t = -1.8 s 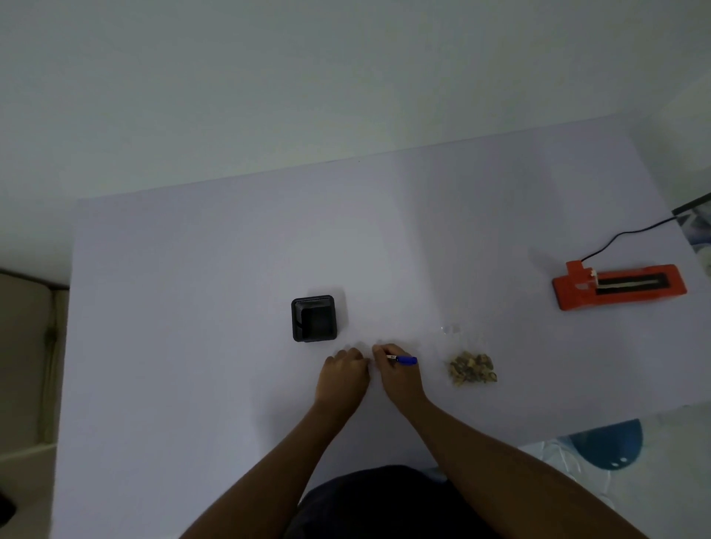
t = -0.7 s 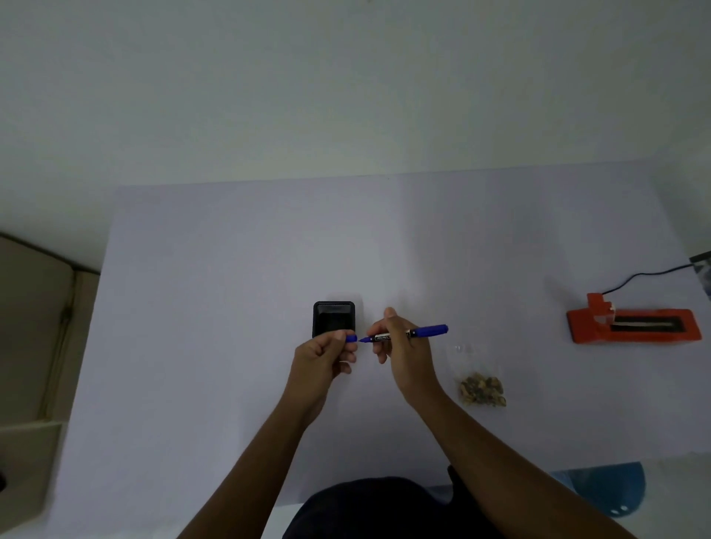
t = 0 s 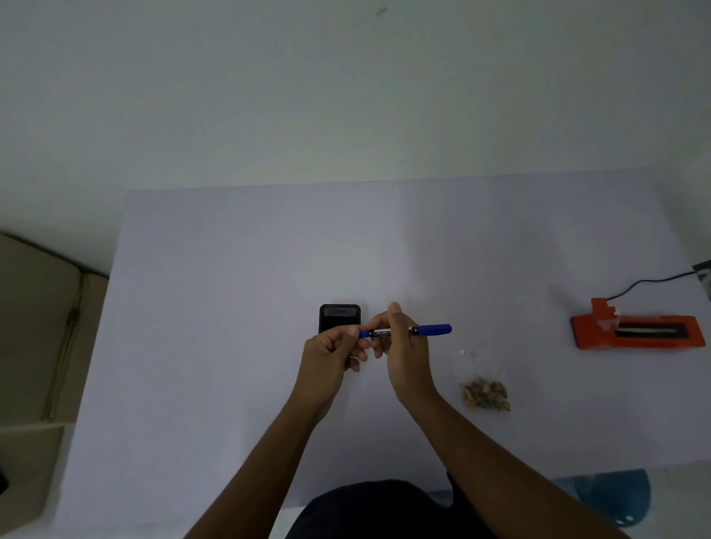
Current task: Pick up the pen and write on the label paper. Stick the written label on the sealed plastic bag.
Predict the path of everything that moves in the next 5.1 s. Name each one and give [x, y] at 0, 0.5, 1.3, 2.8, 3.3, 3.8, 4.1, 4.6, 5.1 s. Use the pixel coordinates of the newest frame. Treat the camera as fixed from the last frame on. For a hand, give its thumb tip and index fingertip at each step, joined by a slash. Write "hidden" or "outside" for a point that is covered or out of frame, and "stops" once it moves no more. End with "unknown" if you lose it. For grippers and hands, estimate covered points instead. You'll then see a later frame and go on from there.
blue marker pen: [404, 331] [383, 320] [327, 257] stops
small blue pen cap: [362, 333] [339, 327] hidden hidden hidden hidden hidden hidden hidden
black mesh pen holder: [340, 322] [340, 322] [337, 319] [334, 265] stops
left hand: [350, 329]/[365, 335] [330, 318]/[344, 341] [324, 314]/[323, 318] [425, 382]/[409, 375] [414, 380]/[411, 384] [422, 382]/[413, 384] [420, 383]/[411, 384] [413, 380]/[411, 385] [414, 381]/[412, 388]
right hand: [393, 307]/[369, 330] [353, 304]/[350, 326] [362, 333]/[357, 332] [432, 392]/[427, 381] [433, 395]/[428, 383] [437, 395]/[432, 380] [435, 397]/[431, 382] [437, 396]/[432, 380] [432, 398]/[426, 382]

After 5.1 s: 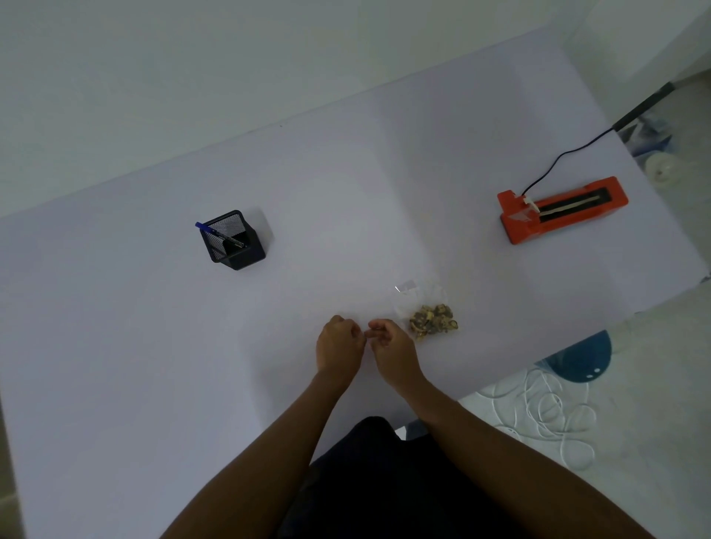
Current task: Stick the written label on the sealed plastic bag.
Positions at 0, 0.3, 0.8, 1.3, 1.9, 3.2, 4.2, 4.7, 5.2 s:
small white written label: hidden hidden hidden [351, 309] [409, 300] [420, 296] stops
left hand: [356, 332]/[357, 339] [359, 333]/[357, 340] [354, 336]/[353, 344] [356, 316]/[353, 310] [406, 298]/[405, 301] [411, 303]/[413, 310] [421, 289]/[397, 303] [421, 291]/[397, 305] [401, 301]/[392, 315]
right hand: [379, 342]/[370, 327] [376, 342]/[369, 327] [379, 342]/[373, 329] [360, 312]/[350, 308] [417, 296]/[413, 301] [421, 297]/[440, 300] [421, 298]/[445, 292] [416, 303]/[437, 294] [447, 295]/[461, 302]

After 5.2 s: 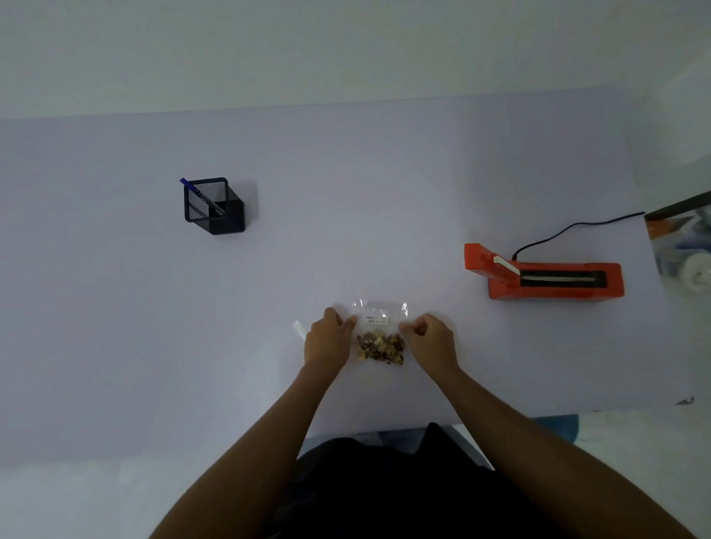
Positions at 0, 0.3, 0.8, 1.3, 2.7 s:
small white written label: [377, 320] [364, 297] [338, 192] stops
clear plastic bag of nuts: [380, 337] [367, 313] [342, 202] stops
orange heat sealer: [552, 279] [552, 279] [552, 279] [552, 279] [554, 213]
left hand: [354, 317]/[341, 327] [353, 316]/[337, 312] [326, 219]/[317, 214] [343, 231]/[336, 216] [540, 212]/[522, 198]
right hand: [403, 326]/[413, 338] [384, 321]/[389, 324] [368, 225]/[367, 213] [379, 263]/[379, 247] [585, 268]/[603, 228]

